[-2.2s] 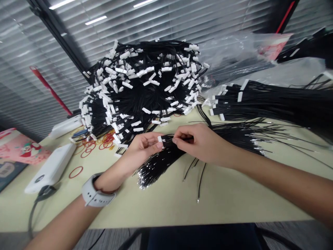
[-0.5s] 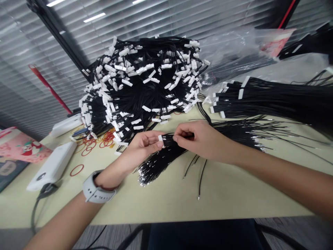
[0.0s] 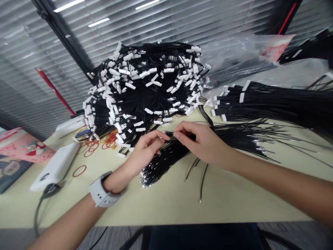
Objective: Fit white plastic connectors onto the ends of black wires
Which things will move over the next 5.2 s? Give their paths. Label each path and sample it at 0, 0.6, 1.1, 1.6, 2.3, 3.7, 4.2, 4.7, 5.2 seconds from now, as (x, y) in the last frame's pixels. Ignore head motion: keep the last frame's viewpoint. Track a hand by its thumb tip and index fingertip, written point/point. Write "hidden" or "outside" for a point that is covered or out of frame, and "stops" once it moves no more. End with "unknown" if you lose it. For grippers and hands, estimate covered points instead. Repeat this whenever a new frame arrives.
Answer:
black wire harness with white connectors: (167, 136) (167, 137) (168, 138) (169, 138) (169, 139) (161, 136) (163, 141) stops
left hand: (167, 140)/(169, 140) (168, 136)/(169, 140) (168, 137)/(169, 142) (168, 137)/(169, 141) (169, 138)/(170, 139) (165, 140)/(167, 132) (169, 144)/(169, 141) (170, 146)/(170, 142) (170, 147)/(171, 142)
right hand: (176, 134)/(177, 140) (174, 136)/(175, 143) (173, 137)/(174, 142) (174, 137)/(177, 142) (173, 138)/(175, 143) (177, 134)/(178, 141) (177, 139)/(178, 146) stops

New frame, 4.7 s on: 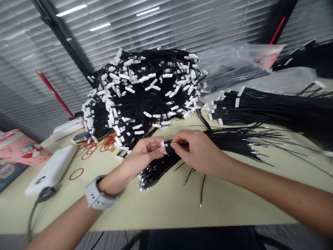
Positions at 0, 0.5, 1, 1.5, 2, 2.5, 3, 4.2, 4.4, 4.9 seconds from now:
black wire harness with white connectors: (163, 146) (163, 146) (164, 148) (165, 148) (165, 149) (165, 145) (164, 144) (166, 153) (166, 145) (168, 149)
left hand: (168, 149)/(168, 145) (168, 151)/(169, 145) (169, 151)/(170, 149) (167, 151)/(172, 148) (170, 154)/(172, 151) (169, 149)/(171, 143) (168, 148)/(167, 145) (171, 156)/(167, 152) (171, 150)/(169, 145) (172, 152)/(171, 147)
right hand: (175, 144)/(175, 151) (174, 144)/(175, 151) (174, 146)/(175, 153) (169, 147)/(171, 152) (172, 148)/(173, 153) (173, 145)/(172, 150) (172, 143)/(174, 148) (173, 148)/(173, 154) (176, 142)/(170, 142) (178, 146)/(171, 140)

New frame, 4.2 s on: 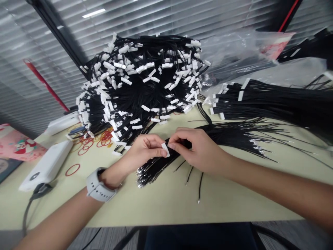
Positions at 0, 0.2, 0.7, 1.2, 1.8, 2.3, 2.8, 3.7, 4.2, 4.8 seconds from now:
black wire harness with white connectors: (165, 149) (165, 141) (168, 144) (167, 145) stops
left hand: (170, 152)/(167, 148) (170, 146)/(168, 141) (171, 148)/(170, 143) stops
right hand: (172, 143)/(172, 150) (176, 138)/(169, 137) (178, 142)/(170, 136) (178, 140)/(172, 130) (175, 140)/(172, 127) (175, 144)/(168, 134) (177, 144)/(168, 138) (178, 144)/(179, 134) (178, 148)/(177, 133) (179, 147)/(176, 132)

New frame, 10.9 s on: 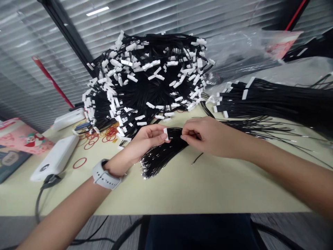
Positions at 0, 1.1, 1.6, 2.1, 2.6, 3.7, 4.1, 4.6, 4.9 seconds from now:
right hand: (186, 137)/(192, 144) (182, 131)/(183, 133) (203, 145)/(203, 153) (180, 133)/(183, 136) (176, 152)/(176, 156) (180, 142)/(177, 146) (179, 137)/(178, 143) (182, 130)/(182, 135) (183, 132)/(184, 137)

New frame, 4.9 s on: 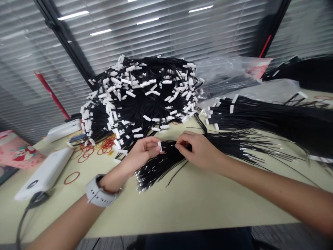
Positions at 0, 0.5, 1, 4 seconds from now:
left hand: (165, 147)/(163, 144) (165, 148)/(164, 146) (166, 152)/(166, 148) (198, 155)/(197, 138)
right hand: (178, 144)/(179, 149) (177, 145)/(179, 152) (176, 148)/(177, 154) (279, 37)/(290, 59)

